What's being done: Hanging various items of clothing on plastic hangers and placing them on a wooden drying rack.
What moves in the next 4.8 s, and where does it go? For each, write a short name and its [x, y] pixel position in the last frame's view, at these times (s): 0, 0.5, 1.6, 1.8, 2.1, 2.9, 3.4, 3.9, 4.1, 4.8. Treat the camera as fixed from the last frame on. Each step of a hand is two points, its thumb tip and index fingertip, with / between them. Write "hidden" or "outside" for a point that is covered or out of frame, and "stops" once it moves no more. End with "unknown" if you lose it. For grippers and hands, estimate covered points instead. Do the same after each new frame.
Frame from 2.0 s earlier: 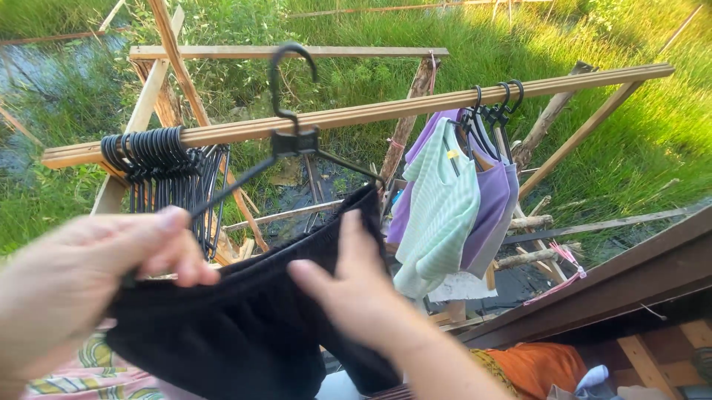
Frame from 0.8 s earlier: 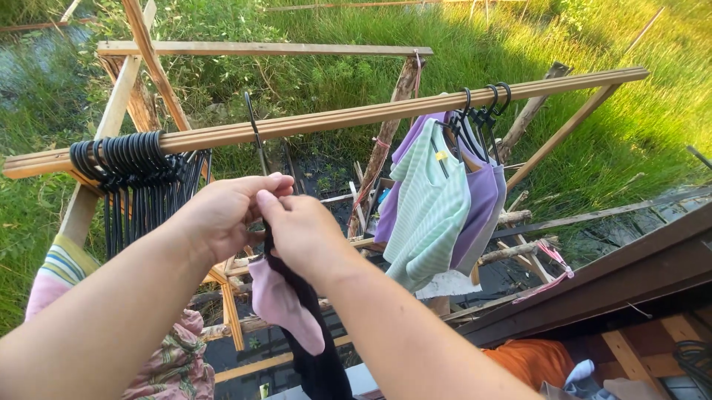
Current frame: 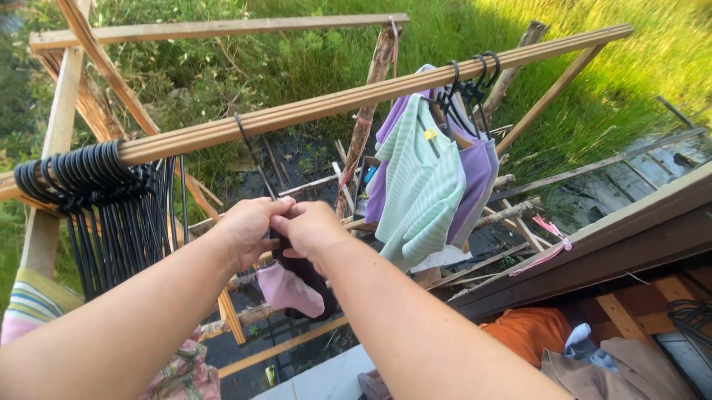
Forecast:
black shorts with pink pockets: [303, 283] [345, 245] [427, 191] [431, 190] [436, 191] [434, 190] [425, 185] [436, 194] stops
black plastic hanger: [267, 187] [346, 160] [444, 109] [451, 109] [456, 106] [449, 102] [461, 107] stops
brown polo shirt: [617, 372] [617, 372] [617, 372] [617, 372] [617, 372] [617, 372] [617, 372] [617, 372] [617, 372] outside
left hand: [287, 202]/[294, 209] [332, 205]/[329, 212] [355, 232]/[362, 240] [354, 232]/[361, 239] [348, 234]/[356, 242] [334, 249]/[343, 257] [339, 235]/[350, 245] [337, 336]/[351, 346] [344, 321]/[356, 330] [552, 374]/[556, 388]
right hand: [271, 220]/[271, 222] [365, 200]/[360, 197] [472, 159]/[466, 156] [476, 158]/[470, 157] [497, 153]/[490, 150] [489, 152]/[484, 151] [439, 190]/[441, 180] [377, 345]/[372, 334] [453, 348]/[442, 336] outside

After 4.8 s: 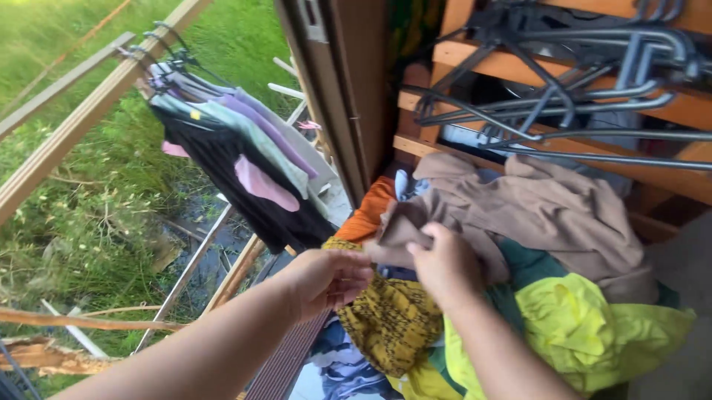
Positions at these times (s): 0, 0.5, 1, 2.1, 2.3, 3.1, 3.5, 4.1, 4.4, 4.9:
brown polo shirt: [517, 222] [499, 234] [428, 273] outside outside outside outside outside outside outside
left hand: [354, 258]/[365, 265] [380, 211]/[400, 209] [347, 269]/[359, 271] [17, 313]/[75, 284] outside outside outside outside/[56, 342] outside/[4, 343] outside
right hand: [410, 246]/[424, 235] [417, 243]/[421, 240] [443, 212]/[476, 195] [27, 210]/outside [3, 287]/outside outside outside [42, 302]/[40, 331] outside outside

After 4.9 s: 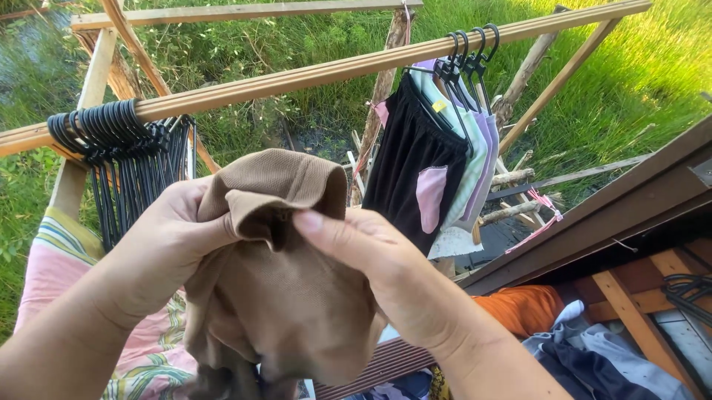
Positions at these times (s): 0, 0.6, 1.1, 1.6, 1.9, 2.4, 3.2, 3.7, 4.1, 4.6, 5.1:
brown polo shirt: [284, 272] [315, 262] [324, 286] [288, 286] [280, 271] [235, 230] [234, 257] [253, 250] [270, 282] [255, 265] [326, 235]
black plastic hanger: hidden hidden hidden hidden hidden [197, 165] [192, 165] [179, 147] [257, 171] [221, 107] [252, 160]
left hand: [257, 211]/[278, 201] [325, 281]/[316, 228] [329, 273]/[345, 267] [265, 217]/[285, 222] [235, 208]/[250, 211] [199, 217]/[200, 202] [180, 203]/[181, 202] [178, 182]/[196, 175] [255, 248]/[257, 211] [212, 216]/[219, 206] [156, 195]/[176, 191]
right hand: [308, 218]/[270, 224] [313, 220]/[297, 217] [323, 229]/[316, 232] [318, 219]/[300, 217] [313, 208]/[285, 208] [259, 176]/[246, 172] [253, 198]/[230, 195] [277, 200]/[259, 197] [240, 225]/[229, 225] [272, 228]/[278, 216] [382, 137]/[327, 179]

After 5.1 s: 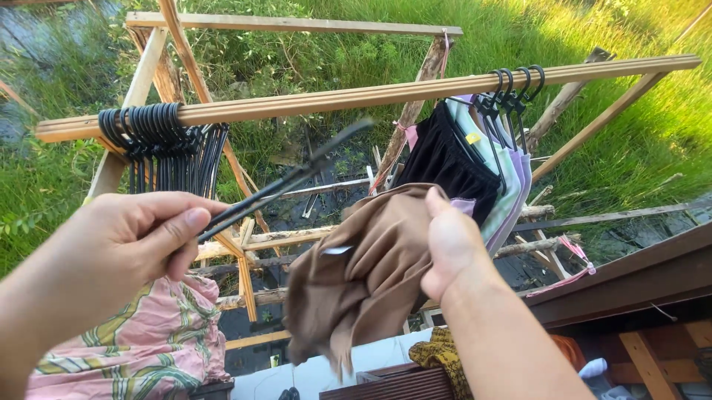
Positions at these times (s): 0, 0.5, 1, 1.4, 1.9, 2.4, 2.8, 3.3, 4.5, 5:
brown polo shirt: [362, 272] [403, 265] [310, 289] [352, 247] [348, 256] [298, 202] [315, 210] [277, 255] [296, 218] [328, 181]
black plastic hanger: [291, 183] [305, 254] [286, 246] [261, 229] [224, 248] [182, 269] hidden hidden hidden hidden
left hand: [196, 213]/[214, 209] [225, 284]/[229, 289] [263, 257]/[272, 267] [158, 271]/[183, 262] [262, 301]/[270, 290] [195, 171]/[248, 193] [240, 201]/[260, 190] [236, 227]/[264, 223] [223, 224]/[248, 229] [238, 227]/[269, 227]
right hand: [430, 179]/[368, 214] [405, 155]/[389, 187] [312, 208]/[335, 221] [376, 172]/[390, 178] [235, 243]/[237, 242] [227, 297]/[225, 286] [197, 293]/[186, 293] [267, 188]/[284, 193] [214, 295]/[230, 297] [257, 193]/[277, 209]

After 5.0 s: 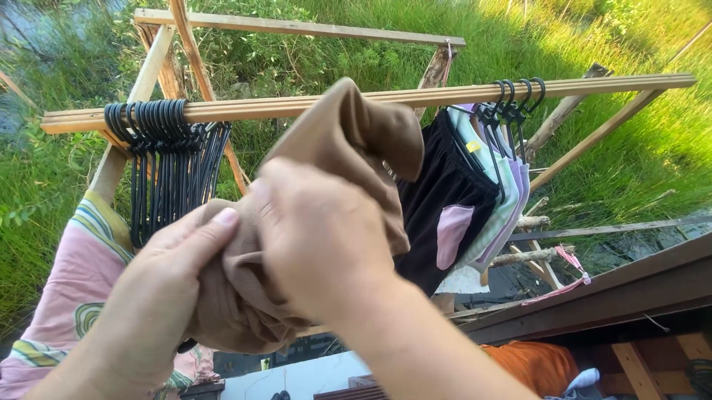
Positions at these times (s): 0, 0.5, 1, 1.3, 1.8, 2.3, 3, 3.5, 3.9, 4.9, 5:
brown polo shirt: [323, 178] [284, 156] [305, 150] [272, 129] [277, 153] [301, 177] [334, 228] [323, 217] [349, 245] [269, 252] [268, 252]
black plastic hanger: hidden hidden hidden hidden hidden [320, 27] [409, 129] [469, 180] [506, 165] [325, 214] [329, 214]
left hand: [235, 220]/[265, 221] [193, 204]/[222, 197] [212, 215]/[240, 196] [183, 191]/[209, 162] [225, 221]/[216, 202] [193, 222]/[186, 173] [291, 263]/[287, 243] [192, 182]/[230, 182] [288, 246]/[343, 280] [217, 240]/[221, 231] [223, 249]/[237, 244]
right hand: [256, 186]/[274, 202] [172, 264]/[205, 262] [192, 223]/[214, 222] [174, 277]/[210, 274] [371, 42]/[386, 70] [489, 85]/[478, 104] [445, 52]/[393, 70] [503, 131]/[456, 172] [519, 136]/[470, 161] [295, 210]/[299, 206] [302, 204]/[305, 196]

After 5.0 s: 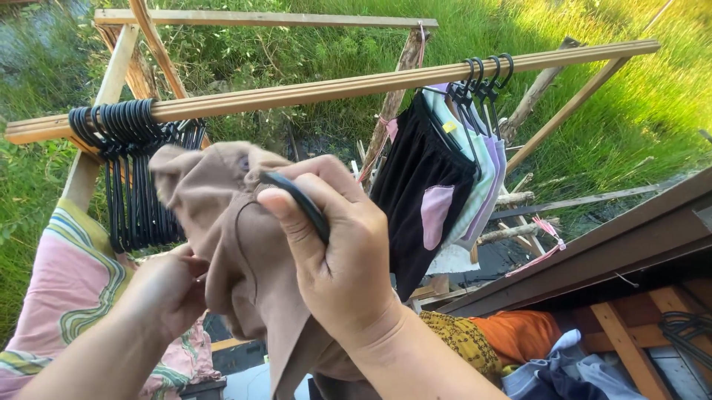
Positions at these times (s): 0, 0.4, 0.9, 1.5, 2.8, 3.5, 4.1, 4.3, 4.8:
brown polo shirt: [250, 244] [271, 233] [280, 223] [330, 218] [354, 177] [298, 197] [352, 174] [379, 199] [388, 251]
black plastic hanger: [298, 200] [363, 155] [360, 120] [471, 57] [382, 84] [422, 78] [553, 22] [603, 0] [459, 71]
left hand: [208, 245]/[223, 239] [217, 234]/[237, 245] [140, 117]/[159, 141] [149, 151]/[148, 159] [359, 209]/[374, 168] [160, 109]/[200, 109] [19, 190]/[22, 190] [90, 93]/[61, 55] [69, 77]/[92, 82]
right hand: [267, 191]/[274, 184] [335, 146]/[336, 149] [332, 106]/[316, 141] [470, 37]/[450, 114] [493, 48]/[448, 118] [388, 66]/[384, 131] [664, 19]/[602, 88] outside/[527, 75] [411, 53]/[432, 105]

